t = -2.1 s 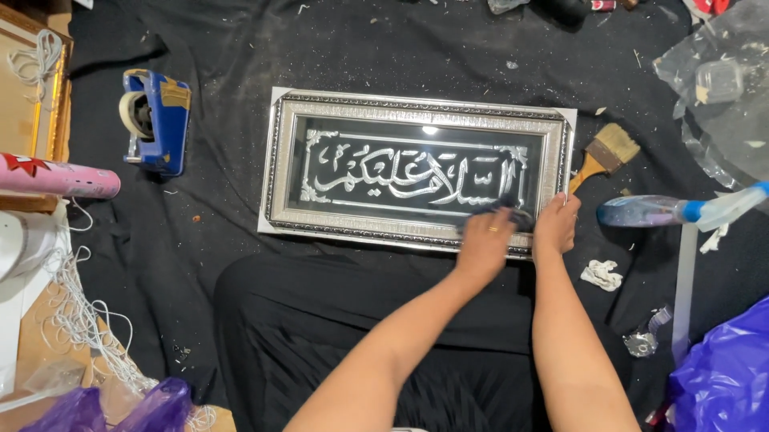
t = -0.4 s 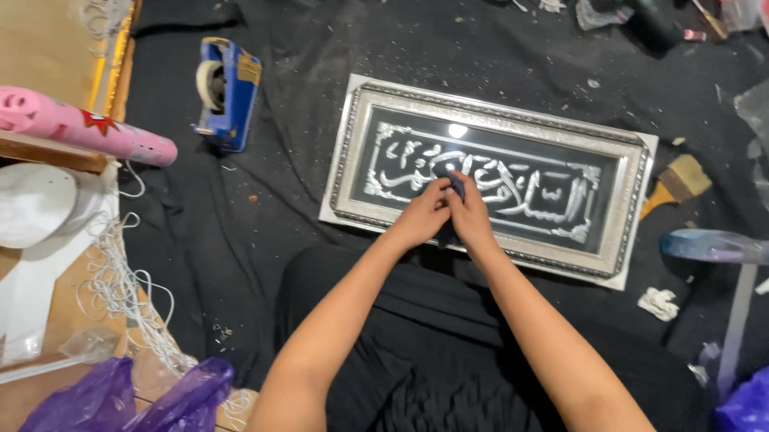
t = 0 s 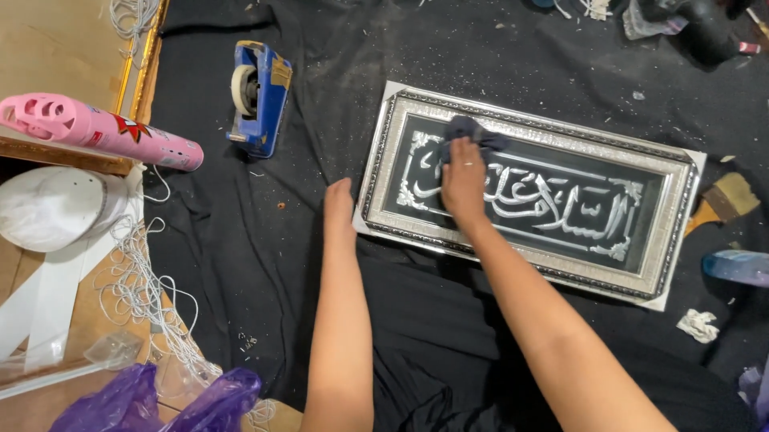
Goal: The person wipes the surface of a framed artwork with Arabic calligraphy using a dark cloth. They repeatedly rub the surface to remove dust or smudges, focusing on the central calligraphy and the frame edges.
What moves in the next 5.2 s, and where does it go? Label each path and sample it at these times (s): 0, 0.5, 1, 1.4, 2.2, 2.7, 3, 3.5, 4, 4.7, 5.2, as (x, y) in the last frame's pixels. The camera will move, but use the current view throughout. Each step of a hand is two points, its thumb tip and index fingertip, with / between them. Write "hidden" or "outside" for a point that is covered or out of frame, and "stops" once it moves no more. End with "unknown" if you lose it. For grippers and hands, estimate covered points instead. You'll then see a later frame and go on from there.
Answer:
dark wiping cloth: (471, 133) (422, 130) (422, 138) (417, 152) (704, 196) (466, 139) (685, 205) (645, 221) (431, 216) (373, 193) (405, 224)
left hand: (354, 179)/(351, 176) (363, 153)/(357, 172) (353, 154)/(365, 171) (363, 154)/(366, 165) (373, 160)/(361, 162) (370, 164)/(365, 164) (378, 160)/(362, 165) (380, 161)/(365, 164) (365, 162)/(360, 163) (350, 156)/(362, 165) (352, 156)/(365, 168)
right hand: (445, 166)/(454, 140) (424, 156)/(425, 130) (425, 180)/(411, 154) (406, 188)/(404, 161) (693, 222)/(708, 195) (469, 154)/(462, 142) (692, 222)/(707, 205) (626, 251)/(639, 225) (456, 229)/(436, 204) (392, 209)/(375, 188) (409, 218)/(399, 209)

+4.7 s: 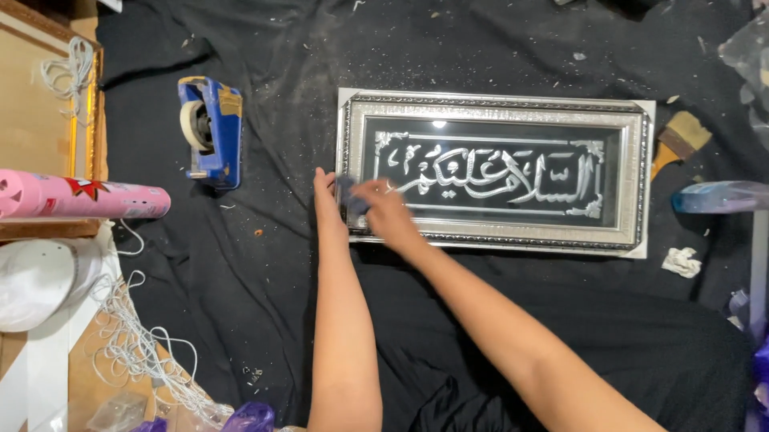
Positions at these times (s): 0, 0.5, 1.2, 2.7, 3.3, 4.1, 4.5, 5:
dark wiping cloth: (350, 198) (387, 222) (402, 208) (609, 138) (555, 175) (612, 138) (511, 139) (538, 127)
left hand: (319, 166)/(333, 173) (320, 166)/(337, 176) (319, 165)/(339, 172) (324, 169)/(335, 175) (325, 168)/(334, 175) (327, 168)/(332, 174) (327, 167)/(334, 173) (339, 162)/(342, 166)
right hand: (372, 210)/(351, 193) (390, 215)/(378, 208) (417, 207)/(392, 196) (621, 153)/(617, 136) (567, 172)/(565, 159) (623, 150)/(628, 132) (522, 153)/(511, 134) (530, 146)/(541, 131)

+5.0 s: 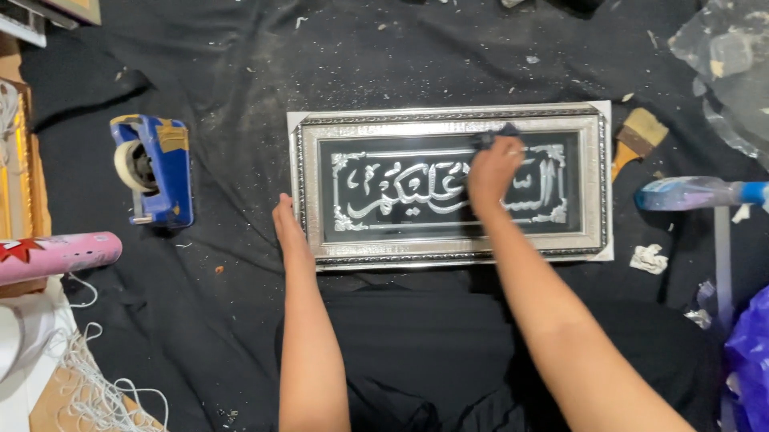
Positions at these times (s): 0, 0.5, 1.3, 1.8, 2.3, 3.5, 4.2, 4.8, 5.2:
dark wiping cloth: (495, 137) (324, 158) (343, 181) (343, 234) (617, 225) (440, 222) (513, 148) (293, 206) (514, 155)
left hand: (286, 200)/(293, 200) (280, 196)/(296, 200) (276, 196)/(293, 198) (278, 198)/(297, 200) (279, 201)/(293, 205) (277, 202)/(294, 207) (277, 206)/(291, 210) (255, 200)/(272, 208) (256, 210)/(287, 205)
right hand: (490, 156)/(498, 141) (339, 170)/(318, 152) (354, 192)/(341, 180) (357, 244)/(347, 244) (631, 222)/(625, 220) (475, 228)/(448, 221) (512, 164)/(506, 166) (311, 222)/(289, 209) (494, 184)/(505, 170)

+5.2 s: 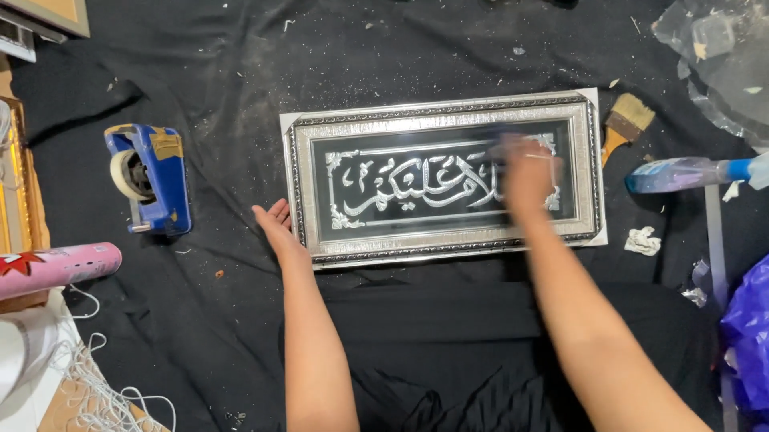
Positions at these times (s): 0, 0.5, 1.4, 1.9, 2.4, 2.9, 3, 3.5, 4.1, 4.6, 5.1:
dark wiping cloth: (502, 144) (306, 231) (417, 186) (309, 260) (474, 131) (336, 136) (321, 153) (324, 262) (478, 241) (604, 223) (646, 229)
silver-framed Arabic calligraphy artwork: (446, 179) (446, 179) (446, 179) (446, 179) (446, 179) (446, 179) (446, 179) (446, 179) (446, 179) (426, 171) (439, 176)
left hand: (252, 208)/(283, 202) (236, 217)/(263, 209) (236, 215)/(261, 205) (224, 222)/(245, 211) (229, 215)/(252, 206) (227, 215)/(250, 206) (226, 217)/(249, 207) (234, 218)/(257, 211) (426, 247)/(428, 246) (394, 231)/(386, 240) (403, 224)/(393, 223)
right hand: (485, 173)/(495, 159) (324, 230)/(322, 223) (448, 188)/(457, 172) (332, 249)/(311, 246) (433, 154)/(452, 144) (354, 168)/(337, 143) (344, 191)/(322, 170) (335, 256)/(323, 254) (650, 229)/(660, 223) (623, 225)/(625, 212) (661, 236)/(675, 229)

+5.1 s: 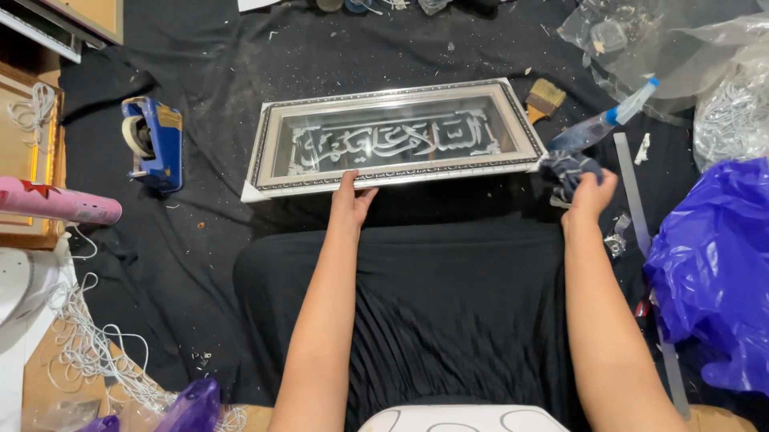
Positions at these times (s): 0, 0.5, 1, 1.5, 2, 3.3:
dark wiping cloth: (570, 172) (331, 180) (514, 138) (432, 167) (326, 160) (519, 127)
silver-framed Arabic calligraphy artwork: (392, 137) (396, 161) stops
left hand: (356, 170)/(352, 179) (358, 195)/(361, 200) (359, 196)/(364, 202) (325, 183)/(355, 194) (295, 188)/(339, 187) (300, 185)/(342, 187)
right hand: (582, 175)/(593, 168) (361, 188)/(341, 176) (519, 155)/(518, 147) (461, 172)/(453, 164) (324, 182)/(323, 177) (519, 147)/(509, 134)

